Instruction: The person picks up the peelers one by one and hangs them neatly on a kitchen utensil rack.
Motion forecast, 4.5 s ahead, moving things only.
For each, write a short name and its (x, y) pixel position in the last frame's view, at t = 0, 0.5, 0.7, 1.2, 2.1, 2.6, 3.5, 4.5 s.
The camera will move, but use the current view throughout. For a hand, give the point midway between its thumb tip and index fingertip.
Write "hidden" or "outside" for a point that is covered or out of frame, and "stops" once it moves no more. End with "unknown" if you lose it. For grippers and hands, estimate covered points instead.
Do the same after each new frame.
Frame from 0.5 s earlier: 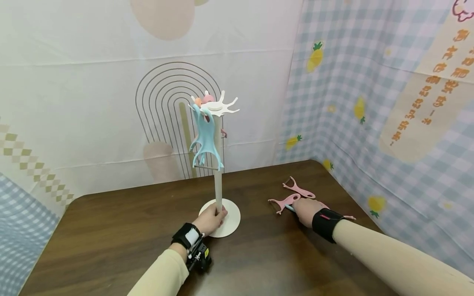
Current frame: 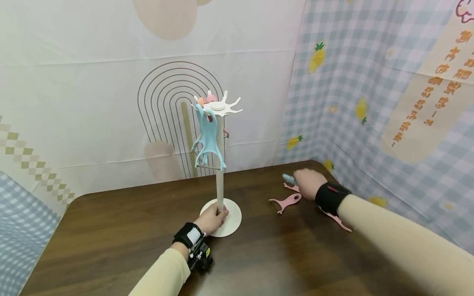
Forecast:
light blue peeler: (290, 179) (260, 117) (248, 98) (231, 95) (227, 117) (225, 118) (227, 122) (227, 124)
right hand: (299, 184) (263, 124) (251, 107) (235, 106) (227, 120) (224, 121) (238, 126) (286, 189)

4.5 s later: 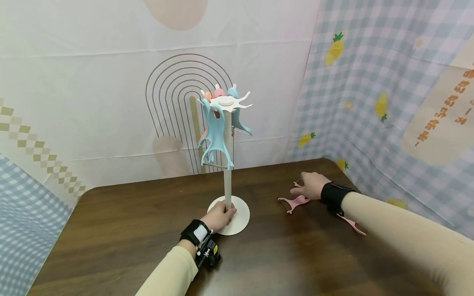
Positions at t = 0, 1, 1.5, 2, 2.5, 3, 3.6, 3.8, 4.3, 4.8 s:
pink peeler: (295, 202) (293, 201) (292, 200) (286, 191) (277, 128) (260, 110) (257, 114) (257, 114) (256, 119) (253, 121)

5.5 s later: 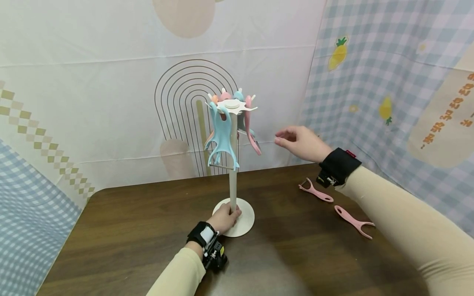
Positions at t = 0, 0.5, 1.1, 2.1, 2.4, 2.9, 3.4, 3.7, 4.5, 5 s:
pink peeler: (315, 192) (315, 192) (314, 191) (315, 192) (314, 192) (308, 186) (297, 155) (296, 142) (288, 135) (281, 138)
right hand: (277, 140) (311, 176) (322, 196) (324, 199) (324, 199) (316, 190) (307, 161) (304, 140) (293, 119) (279, 117)

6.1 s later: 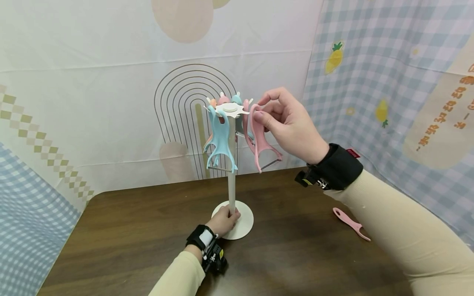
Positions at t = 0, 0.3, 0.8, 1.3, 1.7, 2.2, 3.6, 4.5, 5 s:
pink peeler: (260, 138) (259, 139) (254, 138) (248, 138) stops
right hand: (261, 112) (261, 115) (261, 121) (270, 127) (283, 144) (305, 182) (345, 218) (343, 219) (339, 216)

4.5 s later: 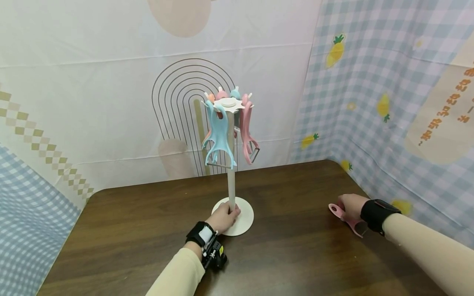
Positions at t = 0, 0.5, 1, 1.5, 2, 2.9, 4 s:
pink peeler: (347, 219) (343, 218) (325, 206) (303, 185) (288, 165) (251, 134) (239, 140)
right hand: (343, 214) (339, 212) (321, 199) (302, 180) (289, 159) (256, 122) (252, 128)

